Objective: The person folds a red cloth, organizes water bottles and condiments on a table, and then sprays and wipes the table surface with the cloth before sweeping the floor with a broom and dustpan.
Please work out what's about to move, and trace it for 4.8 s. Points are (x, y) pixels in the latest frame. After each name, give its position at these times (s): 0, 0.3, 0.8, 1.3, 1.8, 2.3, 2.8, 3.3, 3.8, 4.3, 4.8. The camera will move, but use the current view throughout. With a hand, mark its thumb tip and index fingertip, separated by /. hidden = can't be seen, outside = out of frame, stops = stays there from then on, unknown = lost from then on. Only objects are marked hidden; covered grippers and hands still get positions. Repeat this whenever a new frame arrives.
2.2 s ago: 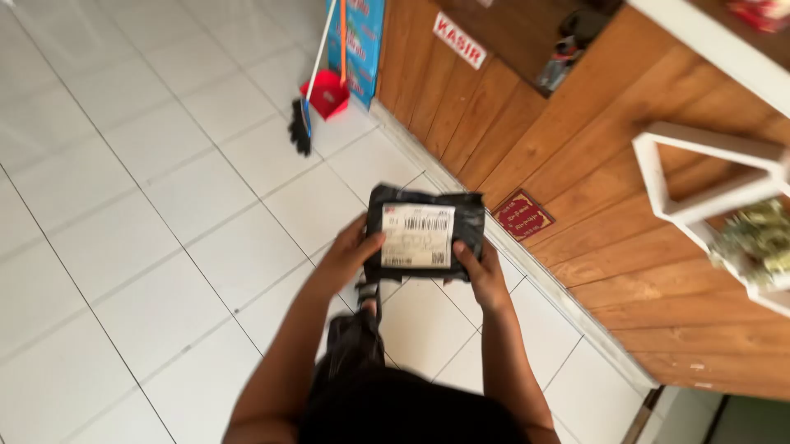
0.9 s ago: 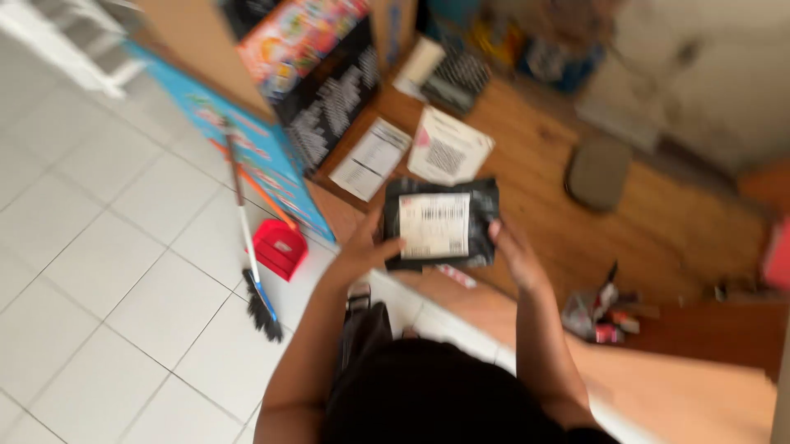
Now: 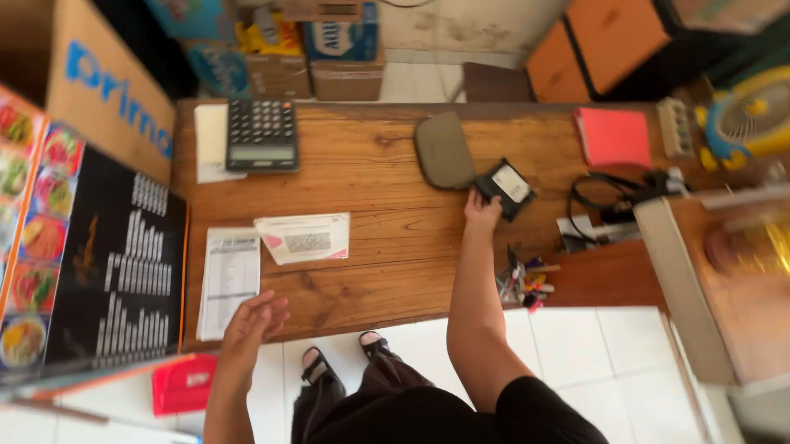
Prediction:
black package with white label: (505, 189) (466, 227) stops
left hand: (270, 310)/(274, 295) (264, 318)/(261, 301) outside outside outside outside outside outside outside outside outside
right hand: (504, 193)/(492, 184) (402, 184)/(389, 179) outside outside outside outside outside outside outside outside outside

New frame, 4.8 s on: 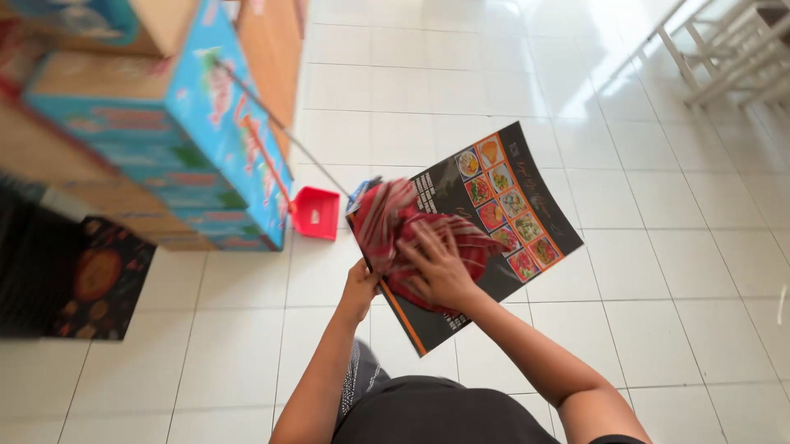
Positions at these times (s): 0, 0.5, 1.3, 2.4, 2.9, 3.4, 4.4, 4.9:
black laminated menu: (467, 234) (475, 80) outside outside outside outside hidden hidden
red checkered cloth: (420, 243) (412, 43) outside outside outside outside (471, 164) (602, 335)
left hand: (383, 267)/(385, 262) (408, 131)/(414, 125) outside outside/(266, 1) (231, 24)/(231, 38) (227, 45)/(242, 66) (494, 171)/(483, 179) (645, 332)/(633, 340)
right hand: (411, 271)/(409, 228) (423, 44)/(429, 15) outside outside outside outside (450, 196)/(446, 196) (573, 374)/(578, 404)

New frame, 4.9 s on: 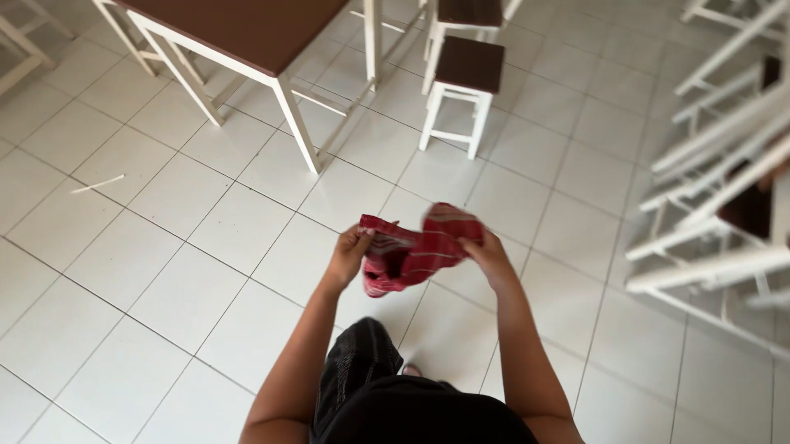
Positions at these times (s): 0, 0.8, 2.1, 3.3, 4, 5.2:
red checkered cloth: (417, 250) (391, 59) outside (278, 12) (273, 10) outside
left hand: (372, 230)/(383, 231) outside (263, 0)/outside outside/(262, 3) outside outside
right hand: (461, 239)/(460, 219) (447, 41)/(441, 41) outside outside outside outside

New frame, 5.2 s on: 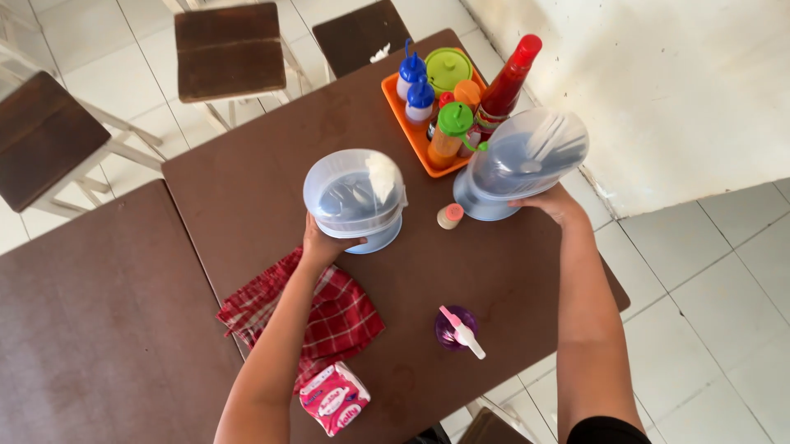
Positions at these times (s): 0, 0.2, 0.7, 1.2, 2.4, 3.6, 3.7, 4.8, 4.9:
blue cutlery holder with clear lid: (355, 201) (364, 199) (248, 250) outside outside stops
blue cutlery holder with clear lid: (521, 163) (521, 171) (572, 233) outside outside hidden hidden outside outside
orange tray of condiment bottles: (444, 111) (444, 111) (444, 111) (444, 111) (444, 111) (445, 101) (443, 106) (448, 103) (423, 103)
left hand: (366, 238)/(330, 199) (373, 238)/(333, 204) (306, 282)/(260, 256) outside outside (491, 125)/(468, 60) (525, 87)/(537, 8) (514, 24)/outside (500, 19)/outside
right hand: (513, 205)/(515, 169) (507, 213)/(514, 185) (562, 253)/(604, 208) (256, 429)/(242, 367) outside (456, 152)/(457, 155) (450, 147)/(457, 152) (470, 151)/(468, 134) (462, 154)/(461, 130)

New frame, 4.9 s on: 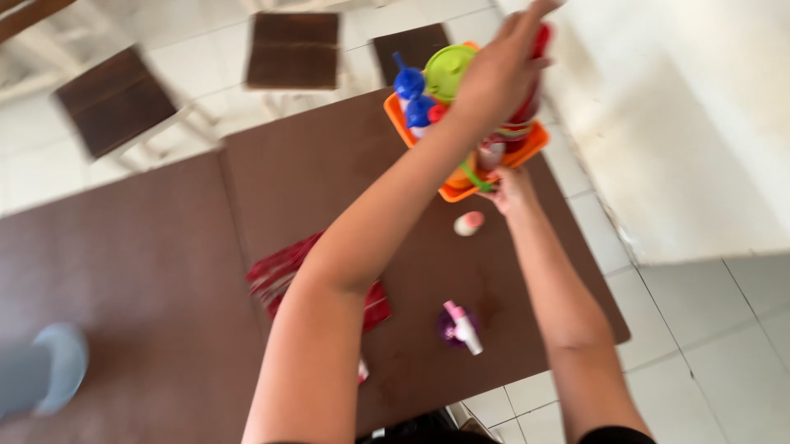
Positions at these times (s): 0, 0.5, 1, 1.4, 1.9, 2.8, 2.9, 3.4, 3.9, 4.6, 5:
red checkered cloth: (290, 281) (290, 281) (290, 281) (290, 281) (290, 281) (290, 281) (290, 281) (290, 281) (290, 281) (290, 281) (355, 300)
orange tray of condiment bottles: (467, 123) (220, 229) (129, 342) stops
small shaker with pink cap: (469, 223) (469, 223) (469, 223) (469, 223) (469, 223) (469, 223) (469, 223) (383, 274) (197, 388) (185, 395) (185, 395)
purple spray bottle: (459, 326) (459, 326) (459, 326) (459, 326) (459, 326) (459, 326) (459, 326) (459, 326) (459, 326) outside outside
left hand: (545, 62)/(546, 10) (254, 170)/(164, 98) (53, 329)/(14, 303) (44, 319)/(10, 310) (39, 324)/outside (147, 432)/(149, 419) (170, 420)/(173, 405) (339, 358)/(310, 325) (218, 385)/(186, 381) outside outside
right hand: (493, 176)/(495, 155) (296, 234)/(290, 226) (208, 325)/(200, 317) (191, 317)/(207, 312) (347, 348)/(365, 325) (341, 272)/(345, 246) (420, 243)/(431, 214) (392, 281)/(389, 264) (454, 329)/(485, 304) (237, 351)/(233, 318) (353, 300)/(346, 287)

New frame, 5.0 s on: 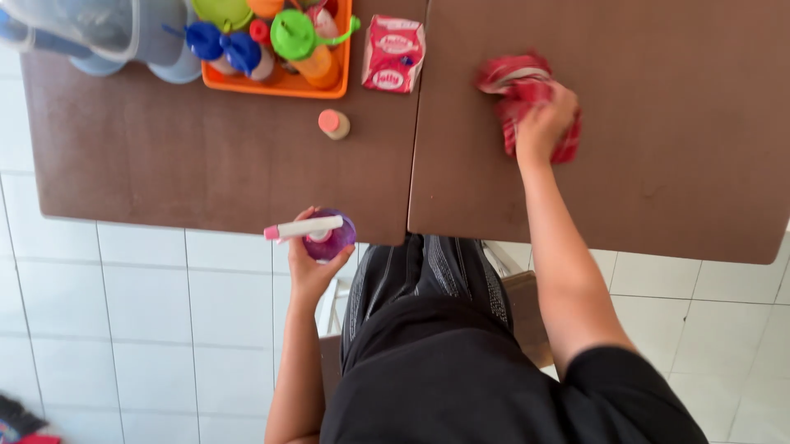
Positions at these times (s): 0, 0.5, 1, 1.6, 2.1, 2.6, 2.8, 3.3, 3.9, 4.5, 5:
red checkered cloth: (531, 105) (456, 200) (731, 183) (721, 205) (570, 157) (749, 53) (658, 114) outside outside (665, 0) outside
purple spray bottle: (322, 233) (394, 172) (366, 179) (471, 140) (447, 118) (436, 117) (432, 117) (450, 90) (451, 50) (472, 30) (477, 2)
left hand: (353, 247)/(314, 209) (434, 202)/(409, 145) (404, 200)/(376, 152) (518, 159)/(499, 106) (496, 131)/(463, 83) (486, 116)/(447, 83) (482, 109)/(439, 73) (501, 79)/(456, 43) (506, 29)/outside outside outside
right hand: (529, 104)/(533, 85) (427, 212)/(431, 183) (629, 179)/(669, 165) (677, 179)/(686, 176) (530, 193)/(553, 163) (694, 50)/(733, 22) (603, 126)/(639, 89) outside (455, 4)/outside (615, 10)/outside outside

